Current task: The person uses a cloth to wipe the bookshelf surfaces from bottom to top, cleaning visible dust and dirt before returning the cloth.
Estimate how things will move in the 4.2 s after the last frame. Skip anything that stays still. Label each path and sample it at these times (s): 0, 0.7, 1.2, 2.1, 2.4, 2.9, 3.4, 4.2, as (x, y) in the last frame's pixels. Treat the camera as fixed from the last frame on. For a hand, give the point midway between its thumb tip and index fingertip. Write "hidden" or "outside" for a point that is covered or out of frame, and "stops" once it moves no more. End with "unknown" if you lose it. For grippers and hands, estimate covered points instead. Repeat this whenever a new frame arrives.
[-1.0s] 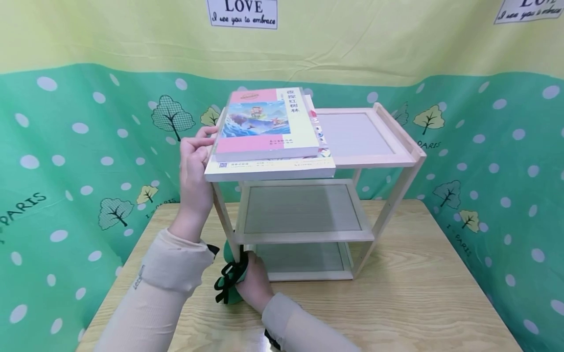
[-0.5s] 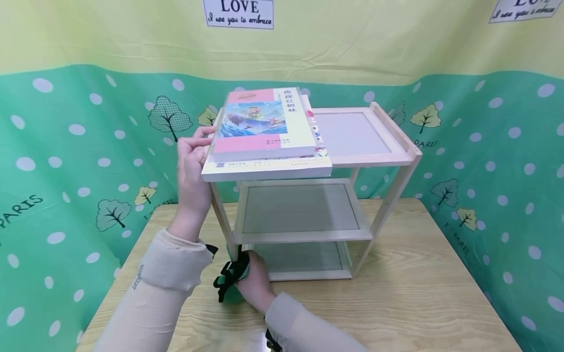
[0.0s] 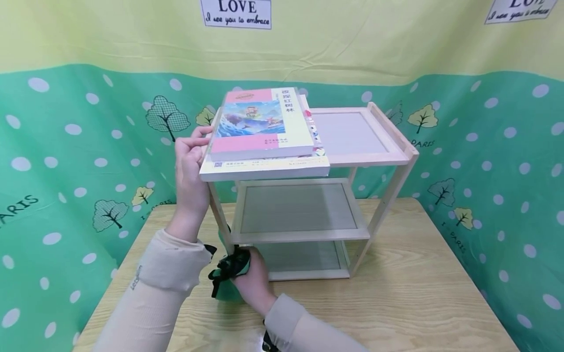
green cloth with black trim: (228, 273) (227, 270) (227, 270) (227, 273) (229, 277) (231, 283) stops
right hand: (227, 262) (228, 258) (229, 259) (229, 265) (231, 270) (232, 274) stops

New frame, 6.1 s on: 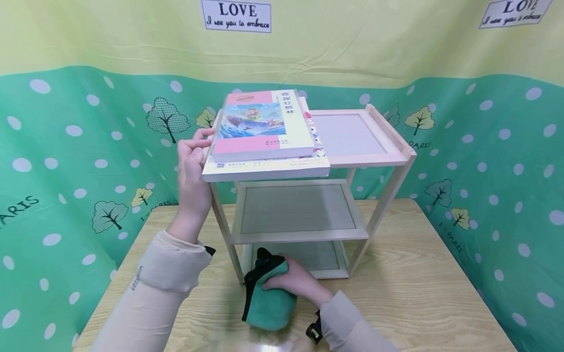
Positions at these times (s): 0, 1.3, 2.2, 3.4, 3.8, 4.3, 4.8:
green cloth with black trim: (268, 294) (309, 298) (345, 300) (395, 313) (397, 304) (386, 299) (378, 300)
right hand: (261, 279) (303, 279) (335, 278) (386, 289) (394, 281) (384, 281) (375, 282)

